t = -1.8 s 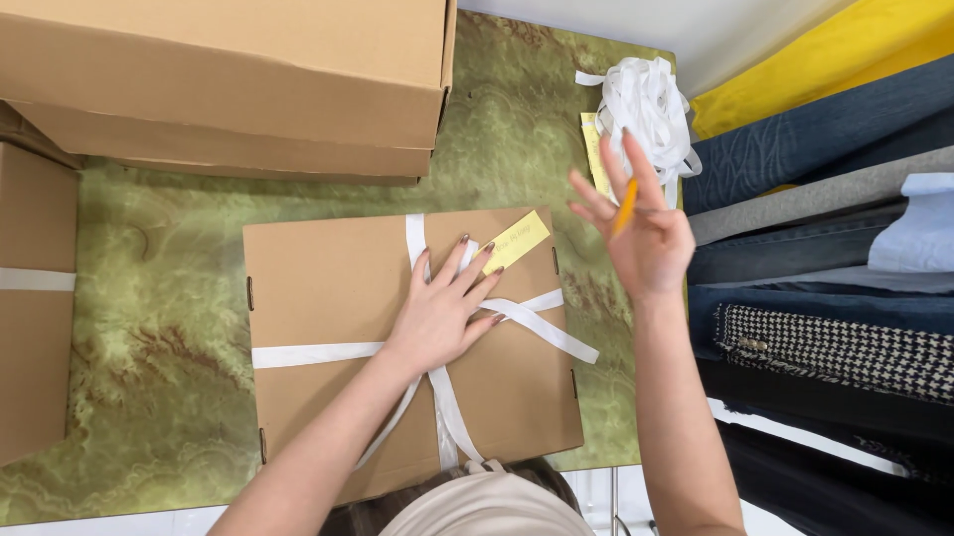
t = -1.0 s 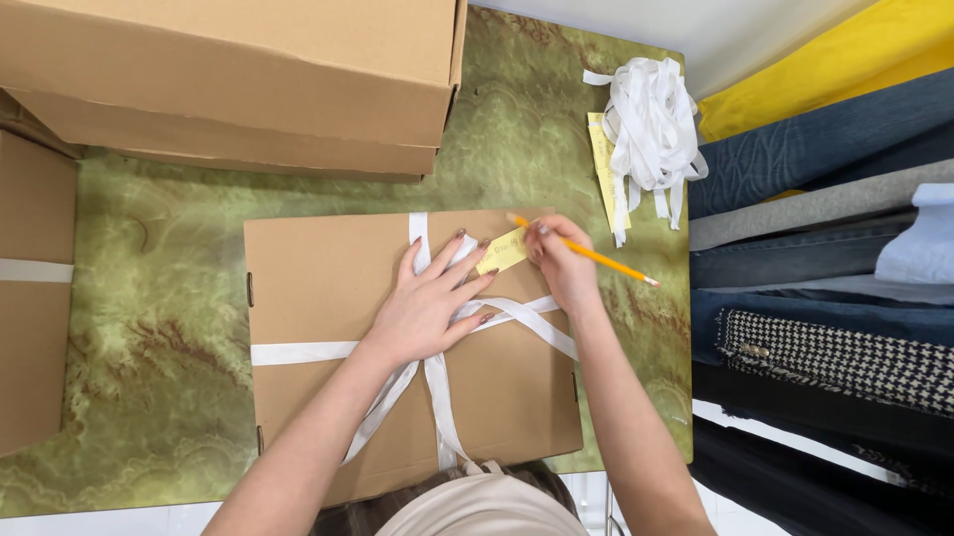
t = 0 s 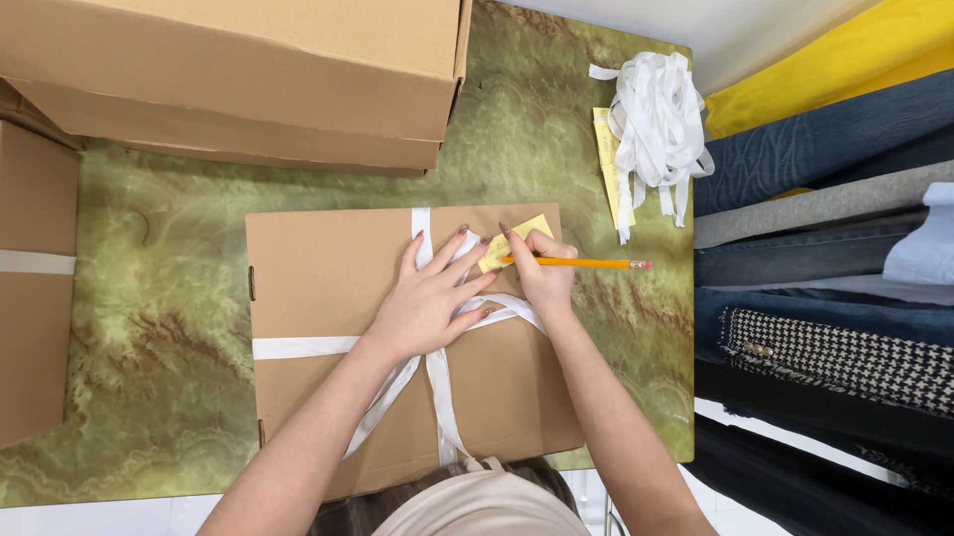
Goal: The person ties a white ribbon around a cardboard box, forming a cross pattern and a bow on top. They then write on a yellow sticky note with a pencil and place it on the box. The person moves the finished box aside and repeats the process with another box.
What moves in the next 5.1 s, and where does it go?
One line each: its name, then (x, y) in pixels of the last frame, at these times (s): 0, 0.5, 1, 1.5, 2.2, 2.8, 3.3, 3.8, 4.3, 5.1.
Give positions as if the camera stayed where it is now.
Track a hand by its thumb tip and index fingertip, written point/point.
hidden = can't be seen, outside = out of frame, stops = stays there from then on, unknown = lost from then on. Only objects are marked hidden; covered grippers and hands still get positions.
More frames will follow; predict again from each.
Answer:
orange pencil: (577, 262) (578, 261) (582, 260) (584, 262) (588, 260) (593, 258) (624, 250) (601, 196) stops
left hand: (488, 312)/(495, 279) (488, 312)/(495, 279) (489, 311)/(493, 280) (490, 312)/(494, 281) (491, 313)/(495, 281) (492, 312)/(496, 282) (493, 310)/(496, 280) (493, 313)/(498, 279) (492, 314)/(499, 279) (384, 281)/(386, 259)
right hand: (511, 236)/(520, 265) (512, 233)/(518, 266) (513, 232)/(520, 268) (518, 231)/(524, 267) (527, 230)/(531, 267) (532, 231)/(537, 266) (564, 210)/(562, 248) (583, 234)/(596, 246) (562, 224)/(567, 197) (518, 260)/(518, 240)

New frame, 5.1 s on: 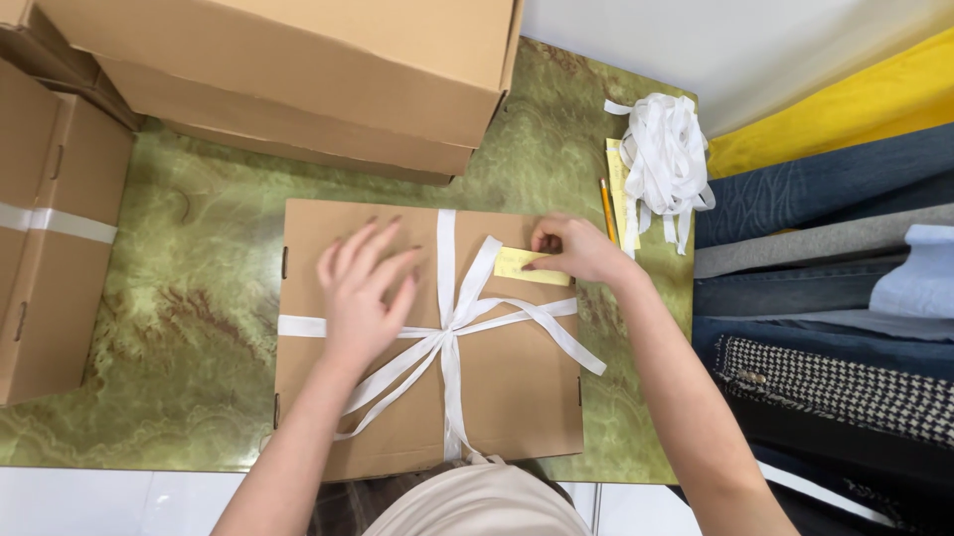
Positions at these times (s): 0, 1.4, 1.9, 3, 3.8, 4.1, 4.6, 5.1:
yellow sticky note: (531, 266) (378, 320) (371, 329) (387, 337) (361, 534) outside hidden hidden
cardboard box with white ribbon bow: (429, 335) (425, 330) (424, 331) (445, 336) outside outside hidden hidden
left hand: (414, 274)/(418, 254) (303, 308)/(248, 276) (306, 311)/(251, 277) (325, 369)/(278, 336) outside unknown
right hand: (533, 271)/(534, 252) (394, 315)/(388, 313) (381, 323)/(378, 319) (545, 365)/(571, 334) outside/(575, 518) outside outside unknown

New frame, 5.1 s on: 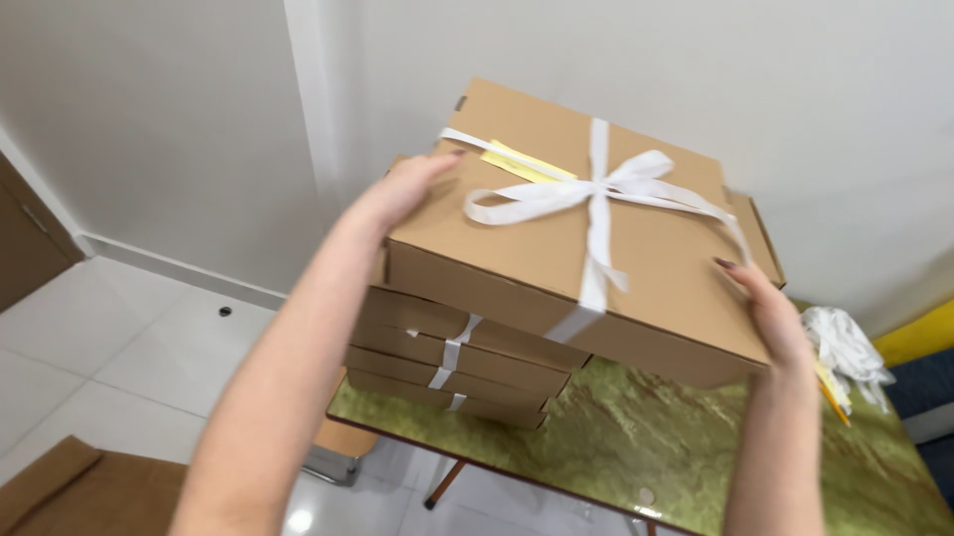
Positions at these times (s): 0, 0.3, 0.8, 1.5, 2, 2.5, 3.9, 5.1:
yellow sticky note: (529, 165) (458, 140) (458, 162) hidden hidden hidden hidden hidden
cardboard box with white ribbon bow: (584, 211) (509, 179) (507, 189) (576, 211) (576, 211) hidden hidden hidden
long white ribbon: hidden hidden hidden hidden hidden (878, 387) (941, 307) (826, 359)
left hand: (459, 158)/(473, 163) (409, 125)/(407, 138) (408, 171)/(370, 132) (771, 394)/(780, 371) (802, 448)/(785, 422) (810, 402)/(788, 373) (861, 365)/(827, 331) (744, 352)/(746, 364)
right hand: (728, 269)/(717, 256) (620, 203)/(617, 190) (639, 214)/(646, 202) (746, 395)/(743, 376) (876, 452)/(867, 441) (880, 389)/(882, 384) (945, 308)/(943, 306) outside

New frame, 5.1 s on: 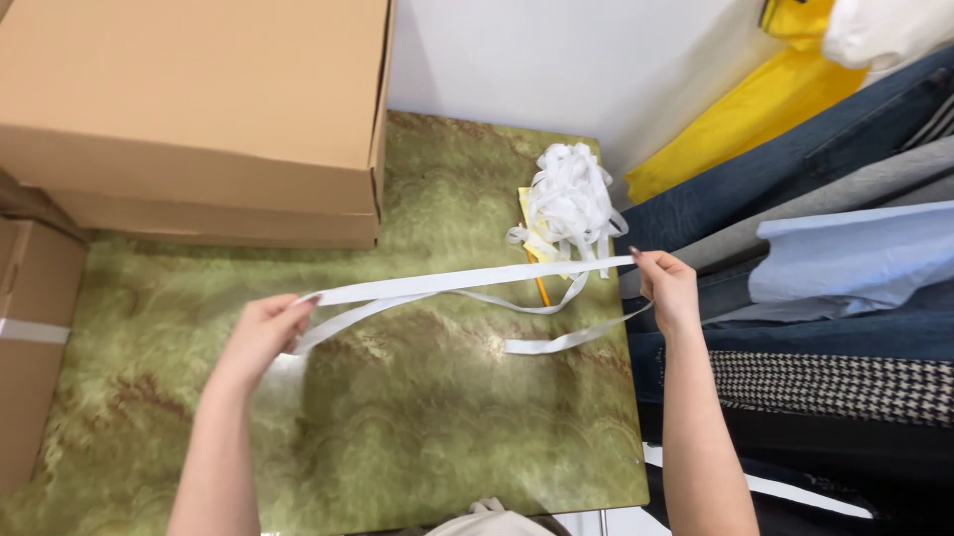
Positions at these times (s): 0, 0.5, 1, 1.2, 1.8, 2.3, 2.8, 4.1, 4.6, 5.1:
long white ribbon: (447, 281) (406, 332) (465, 344) (482, 342) (412, 357) (398, 358) (365, 385) (308, 366) (299, 356) (308, 366)
left hand: (311, 305)/(307, 329) (258, 385)/(244, 415) (490, 303)/(468, 279) (488, 277)/(483, 277) (169, 373)/(168, 369) (355, 309)/(341, 274) (255, 308)/(255, 305) (238, 350)/(216, 330) (131, 316)/(90, 310) (228, 408)/(222, 405)
right hand: (635, 253)/(634, 259) (625, 271)/(628, 286) (573, 315)/(570, 313) (566, 329)/(561, 327) (589, 317)/(586, 307) (480, 344)/(482, 313) (475, 343)/(477, 346) (384, 420)/(390, 390) (409, 387)/(409, 384) (421, 368)/(420, 368)

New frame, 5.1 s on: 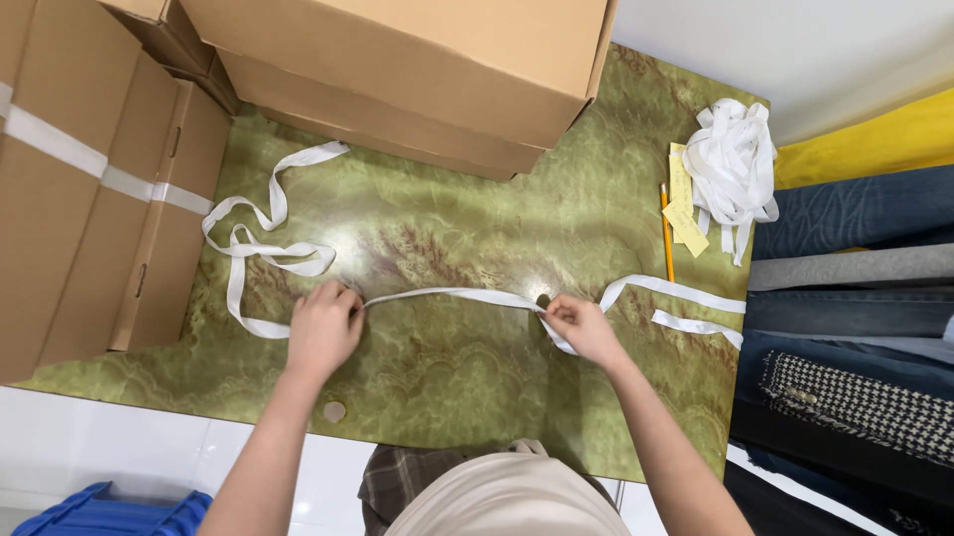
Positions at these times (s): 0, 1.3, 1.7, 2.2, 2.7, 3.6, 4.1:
long white ribbon: (440, 292) (455, 275) (461, 271) (454, 276) (434, 276) (331, 278) (331, 278)
plain cardboard box: (410, 33) (410, 33) (410, 33) (410, 33) (410, 33) (410, 33) outside
left hand: (360, 314)/(354, 311) (316, 255)/(303, 255) (358, 266)/(341, 235) (375, 278)/(356, 247) (315, 265)/(286, 234) (167, 77)/(128, 20) outside
right hand: (547, 319)/(546, 319) (608, 304)/(609, 295) (584, 319)/(604, 271) (520, 335)/(536, 291) (505, 334)/(524, 292) (623, 128)/(641, 114) (555, 10)/(606, 5)

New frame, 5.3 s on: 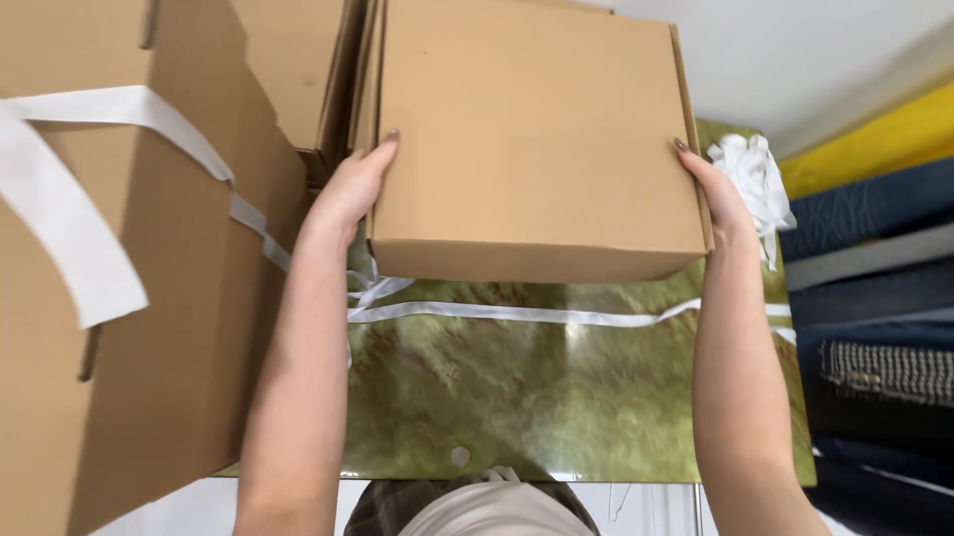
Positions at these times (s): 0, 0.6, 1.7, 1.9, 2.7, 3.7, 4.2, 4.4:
long white ribbon: (514, 314) (514, 314) (514, 314) (421, 323) (899, 321) (703, 318) (709, 331) (691, 334)
plain cardboard box: (534, 131) (610, 310) (579, 349) (575, 351) (570, 362) stops
left hand: (413, 127)/(385, 150) (490, 343)/(466, 311) (405, 312)/(416, 317) (401, 298)/(411, 306) (471, 273)/(489, 276) (544, 286)/(556, 288) stops
right hand: (673, 151)/(659, 157) (748, 361)/(752, 335) (684, 337)/(706, 319) (673, 330)/(696, 315) (713, 308)/(707, 319) (689, 297)/(689, 295) (777, 302)/(770, 303) (823, 297)/(822, 301)

